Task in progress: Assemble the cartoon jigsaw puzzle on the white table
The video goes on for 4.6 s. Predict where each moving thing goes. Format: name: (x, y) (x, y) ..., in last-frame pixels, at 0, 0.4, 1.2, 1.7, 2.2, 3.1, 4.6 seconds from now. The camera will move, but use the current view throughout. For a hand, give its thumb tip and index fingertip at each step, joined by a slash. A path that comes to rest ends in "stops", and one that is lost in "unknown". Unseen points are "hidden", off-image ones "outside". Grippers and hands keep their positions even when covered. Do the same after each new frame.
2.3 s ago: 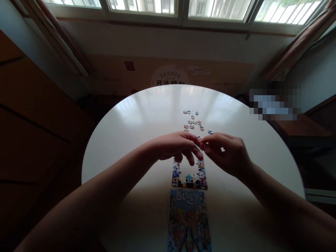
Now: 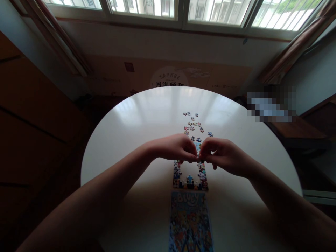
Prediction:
small dark multicolored jigsaw piece: (198, 158) (197, 156) (197, 181) (196, 180) (199, 179) (200, 180) (197, 178)
left hand: (197, 162)/(196, 165) (197, 159)/(192, 161) (188, 177)/(184, 171) (187, 178)/(185, 173) (186, 178)/(185, 172) (186, 177)/(185, 171) (173, 139)/(162, 143)
right hand: (200, 159)/(201, 158) (203, 164)/(199, 163) (203, 181)/(201, 187) (203, 182)/(199, 188) (213, 183)/(204, 190) (214, 181)/(203, 190) (223, 123)/(219, 123)

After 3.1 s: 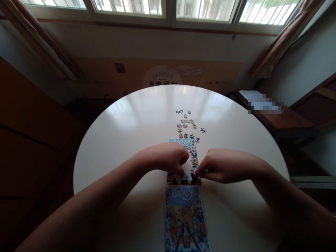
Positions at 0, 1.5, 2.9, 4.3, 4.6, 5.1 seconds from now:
navy and white jigsaw piece: (182, 111) (182, 111) (182, 111) (181, 105) (185, 136) (186, 137)
left hand: (180, 174)/(178, 168) (166, 137)/(156, 142) (165, 134)/(158, 140) (165, 129)/(158, 136) (176, 134)/(165, 141) (185, 144)/(176, 147)
right hand: (206, 176)/(197, 185) (214, 119)/(210, 120) (199, 111)/(193, 109) (181, 109)/(184, 107) (188, 133)/(185, 126) (189, 135)/(193, 138)

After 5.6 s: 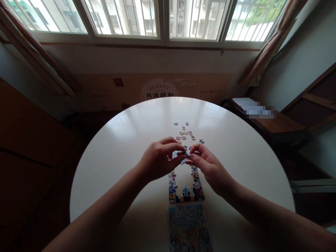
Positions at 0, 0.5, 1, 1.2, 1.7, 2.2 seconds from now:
navy and white jigsaw piece: (188, 152) (184, 156) (181, 177) (180, 190) (179, 194) (179, 193)
left hand: (185, 157)/(185, 154) (182, 160)/(182, 158) (176, 176)/(175, 172) (172, 182)/(172, 181) (169, 184)/(170, 185) (176, 191)/(171, 185)
right hand: (189, 153)/(191, 155) (189, 161)/(186, 160) (185, 181)/(185, 184) (187, 193)/(187, 198) (183, 195)/(185, 202) (184, 196)/(183, 200)

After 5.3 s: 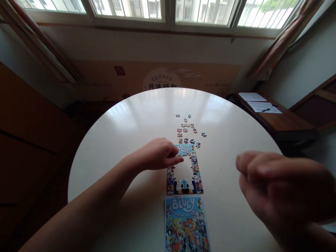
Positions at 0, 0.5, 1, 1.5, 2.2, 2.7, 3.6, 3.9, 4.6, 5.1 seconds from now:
blue patterned jigsaw piece: (198, 145) (198, 145) (198, 145) (198, 145) (203, 146) (208, 149) (189, 173) (184, 177) (184, 180) (184, 181)
left hand: (181, 160)/(165, 161) (172, 140)/(156, 145) (171, 141)/(156, 145) (172, 142)/(157, 146) (173, 143)/(159, 145) (174, 142)/(159, 146) (177, 166)/(165, 165) (177, 178)/(167, 174) (177, 179)/(170, 178) (179, 180)/(170, 177)
right hand: (268, 188)/(261, 181) (202, 140)/(200, 130) (203, 146)/(198, 139) (200, 146)/(197, 140) (205, 149)/(203, 147) (212, 151)/(210, 149) (196, 174)/(192, 174) (191, 176)/(187, 179) (193, 177)/(186, 183) (194, 178)/(188, 185)

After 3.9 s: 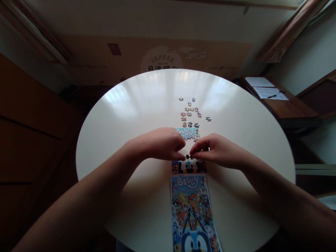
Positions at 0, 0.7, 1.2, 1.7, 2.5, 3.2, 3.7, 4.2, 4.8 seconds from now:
left hand: (181, 158)/(171, 154) (181, 159)/(174, 158) (182, 160)/(173, 157) (181, 160)/(172, 157) (182, 156)/(171, 152) (184, 158)/(174, 153) (184, 150)/(171, 149) (171, 118)/(158, 123) (160, 110)/(162, 113)
right hand: (195, 157)/(190, 159) (196, 158)/(190, 163) (197, 158)/(192, 165) (197, 159)/(192, 166) (202, 153)/(194, 156) (200, 158)/(214, 161) (199, 159)/(211, 160) (205, 122)/(214, 131) (219, 111)/(217, 107)

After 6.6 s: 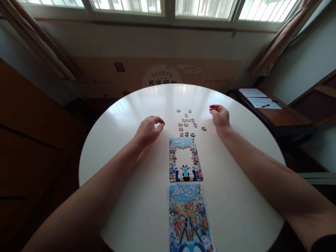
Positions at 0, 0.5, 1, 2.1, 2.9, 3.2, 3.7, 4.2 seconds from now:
dark blue jigsaw piece: (193, 135) (193, 135) (193, 135) (197, 134) (198, 134) (199, 132) (183, 164) (181, 154)
left hand: (163, 125)/(164, 125) (165, 126)/(166, 128) (165, 126)/(166, 128) (166, 127)/(167, 128) (167, 127)/(167, 129) (169, 128)/(169, 130) (173, 150)/(166, 154) (179, 158)/(177, 163)
right hand: (211, 111)/(210, 107) (222, 103)/(221, 100) (196, 133)/(192, 133) (200, 135)/(199, 135) (200, 136)/(201, 136) (201, 135)/(203, 135) (187, 166)/(188, 163) (181, 156)/(180, 155)

